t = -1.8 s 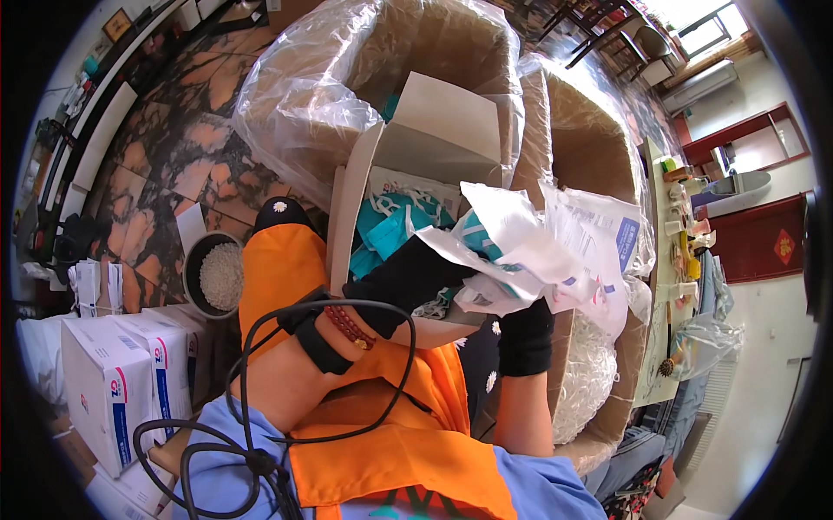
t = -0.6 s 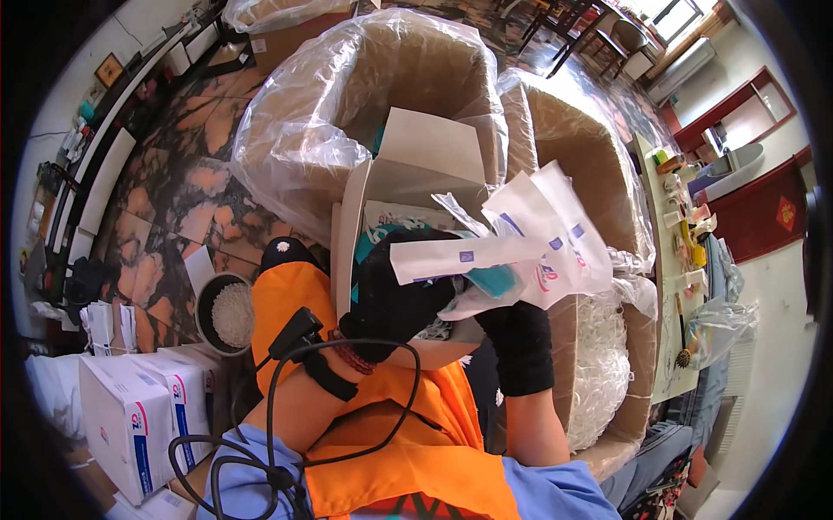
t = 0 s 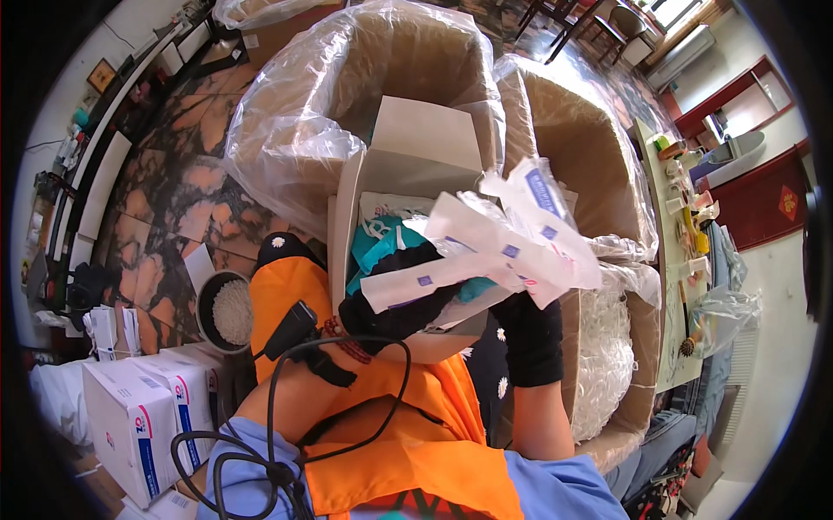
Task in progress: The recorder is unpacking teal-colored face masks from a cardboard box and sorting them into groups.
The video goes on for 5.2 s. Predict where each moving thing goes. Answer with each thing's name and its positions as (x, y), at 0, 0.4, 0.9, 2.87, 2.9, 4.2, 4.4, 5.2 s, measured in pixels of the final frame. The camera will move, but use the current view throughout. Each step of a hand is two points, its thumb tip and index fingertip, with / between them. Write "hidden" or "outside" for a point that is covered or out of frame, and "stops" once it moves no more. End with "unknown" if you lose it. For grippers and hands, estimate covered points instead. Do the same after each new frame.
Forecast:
small open cardboard box: (414, 208) (414, 208) (414, 208) (406, 235) (410, 235) (424, 227) stops
bunch of white printed mask wrappers: (514, 247) (510, 243) (497, 251) hidden hidden hidden hidden hidden
bunch of white and clear mask packets: hidden hidden hidden (391, 221) (396, 221) (406, 211) (402, 211) (432, 208)
left hand: (448, 291)/(459, 268) (450, 286)/(465, 258) (449, 295)/(457, 264) (413, 350)/(410, 346) (413, 351)/(411, 347) (412, 335)/(412, 333) (414, 335)/(415, 331) (433, 308)/(425, 288)
right hand: (489, 289)/(506, 255) (481, 300)/(495, 266) (484, 304)/(492, 278) (419, 234)/(431, 208) (419, 236)/(431, 209) (414, 227)/(427, 214) (417, 214)/(421, 213) (451, 238)/(457, 204)

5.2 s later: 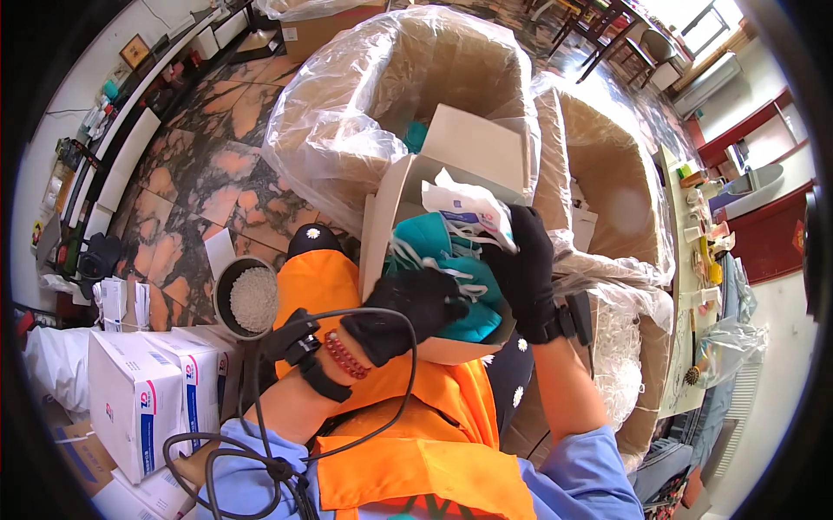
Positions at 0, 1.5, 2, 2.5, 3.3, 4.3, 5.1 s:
bunch of white and clear mask packets: (469, 214) (443, 270) (438, 277) (439, 291) (445, 304) (442, 276) (431, 295)
left hand: (461, 312)/(454, 292) (432, 247)/(431, 220) (426, 260)/(441, 241) (443, 253)/(442, 247) (455, 265)/(450, 269) (437, 205)/(440, 184) (420, 292)/(424, 267)
right hand: (485, 245)/(494, 212) (467, 253)/(469, 234) (459, 260)/(461, 246) (454, 260)/(458, 254) (449, 302)/(454, 297) (467, 265)/(475, 254) (461, 292)/(462, 281)

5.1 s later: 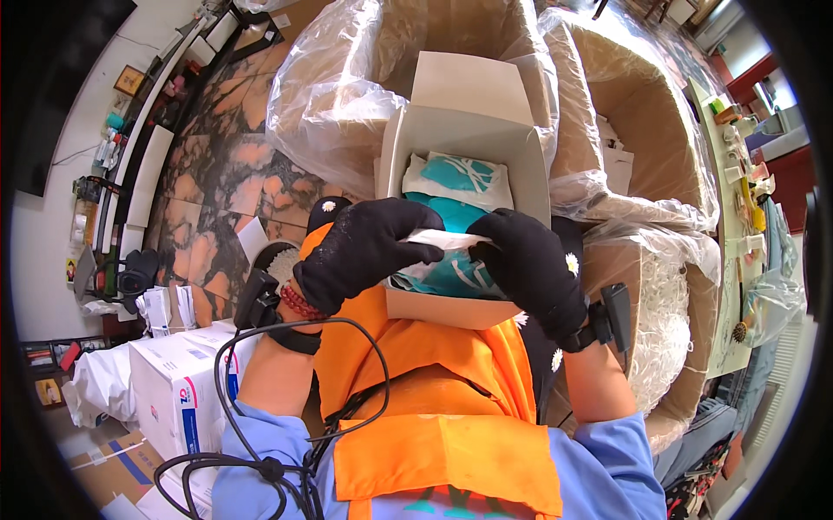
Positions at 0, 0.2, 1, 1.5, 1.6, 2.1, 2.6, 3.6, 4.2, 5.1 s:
bunch of white and clear mask packets: (445, 257) (447, 261) (459, 281) (464, 259) (466, 254) (456, 250) (459, 276) (497, 264) (501, 202) (516, 193)
left hand: (433, 255)/(435, 227) (443, 238)/(439, 225) (470, 252)/(480, 227) (461, 217)/(474, 187) (462, 218)/(468, 194) (456, 228)/(452, 222) (464, 229)/(478, 206) (476, 179)/(472, 142) (491, 222)/(487, 198) (445, 190)/(444, 165)
right hand: (479, 251)/(479, 239) (465, 248)/(471, 238) (486, 259)/(480, 250) (486, 235)/(490, 229) (495, 229)/(495, 222) (474, 240)/(472, 231) (479, 243)/(478, 238) (520, 235)/(548, 246) (557, 180)/(598, 108) (570, 213)/(573, 224)

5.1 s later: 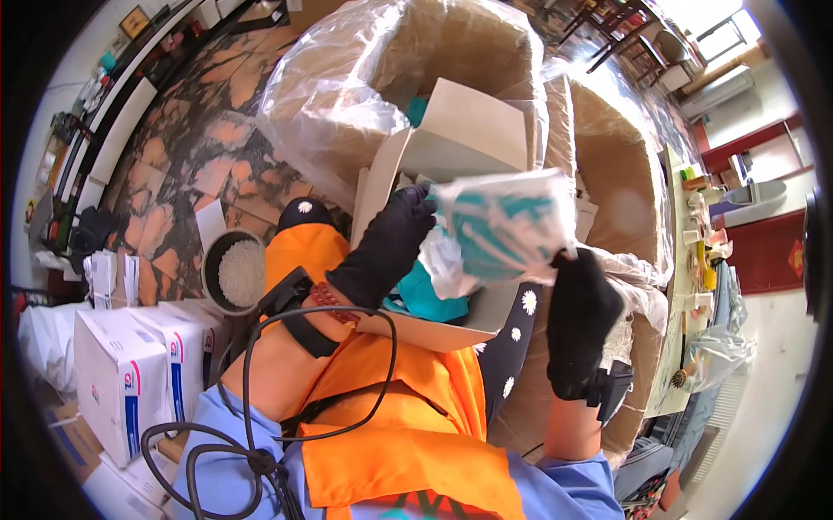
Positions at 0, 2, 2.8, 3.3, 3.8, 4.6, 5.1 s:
bunch of white and clear mask packets: (501, 227) (569, 236) (537, 257) (481, 279) (549, 254) (487, 258) (639, 204)
teal face mask: hidden (451, 225) (401, 247) (401, 247) hidden hidden hidden
left hand: (431, 211)/(434, 187) (429, 235)/(424, 209) (482, 251)/(485, 234) (482, 271)/(489, 248) (466, 242)/(470, 226) (468, 269)/(475, 241) (434, 267)/(433, 249)
right hand: (551, 254)/(551, 264) (601, 274)/(616, 259) (570, 261)/(567, 246) (550, 260)/(540, 256) (595, 266)/(595, 253) (550, 260)/(540, 261) (654, 255)/(649, 251)

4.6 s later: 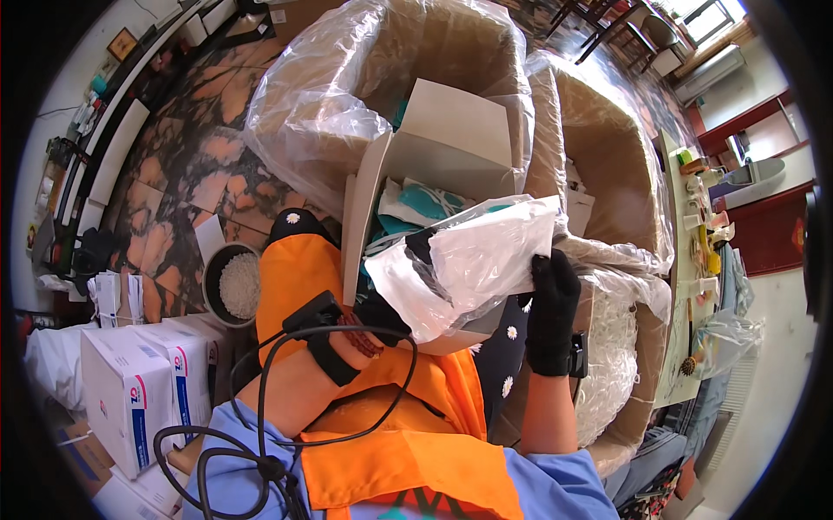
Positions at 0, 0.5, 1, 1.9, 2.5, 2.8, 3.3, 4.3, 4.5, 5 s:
bunch of white and clear mask packets: (475, 260) (634, 195) (602, 178) hidden hidden hidden hidden hidden hidden hidden
bunch of white and clear mask packets: (424, 203) (424, 203) (447, 213) (490, 223) (497, 223) (495, 230) (537, 240) (513, 263) (507, 263) (500, 265)
teal face mask: hidden (448, 259) (427, 292) (427, 292) (427, 292) (427, 292) (427, 292) hidden hidden hidden
teal face mask: hidden hidden hidden hidden (485, 239) (483, 248) (400, 184) (401, 216) stops
left hand: (456, 272)/(463, 243) (423, 272)/(421, 253) (413, 204)/(424, 189) (417, 245)/(456, 209) (435, 237)/(440, 219) (442, 245)/(449, 238) (357, 188)/(368, 186) (461, 250)/(463, 230) (462, 248)/(465, 225) (453, 248)/(463, 227)
right hand: (540, 258)/(531, 260) (652, 246)/(647, 242) (608, 198)/(600, 193) (529, 216)/(508, 214) (547, 232)/(539, 221) (538, 240)/(535, 225) (597, 247)/(586, 237) (575, 241)/(553, 241) (571, 242)/(551, 239) (564, 241)/(546, 241)

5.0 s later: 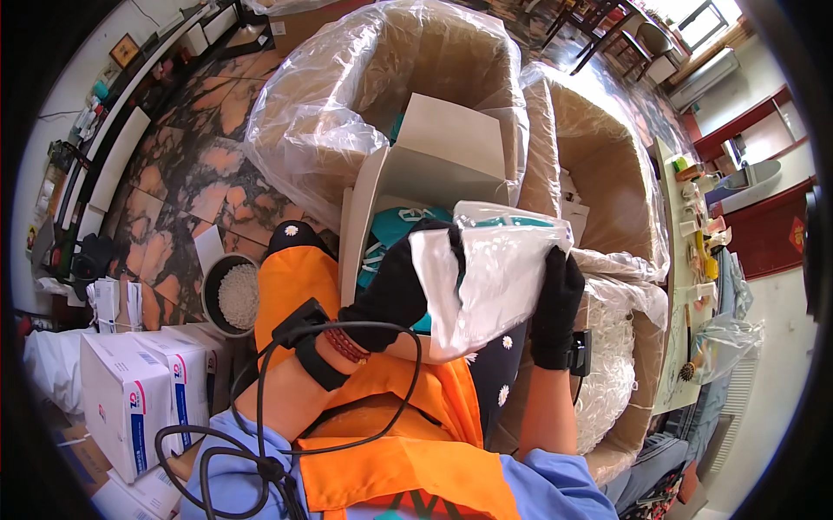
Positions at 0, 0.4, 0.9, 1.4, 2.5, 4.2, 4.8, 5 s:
bunch of white and clear mask packets: (492, 276) (472, 284) (494, 277) (625, 211) hidden hidden hidden hidden
teal face mask: hidden (476, 231) (476, 281) (410, 227) (472, 210) (438, 271) (461, 266) (443, 281)
left hand: (446, 260)/(456, 239) (444, 252)/(454, 227) (462, 281)/(469, 272) (395, 210)/(392, 192) (420, 281)/(433, 251) (436, 294)/(442, 258) (428, 217)/(420, 165) (445, 239)/(466, 206)
right hand: (555, 251)/(538, 251) (529, 255)/(520, 258) (550, 246)/(541, 241) (645, 243)/(645, 237) (491, 231)/(488, 224) (471, 311)/(470, 281) (495, 283)/(493, 255) (472, 292)/(467, 259)

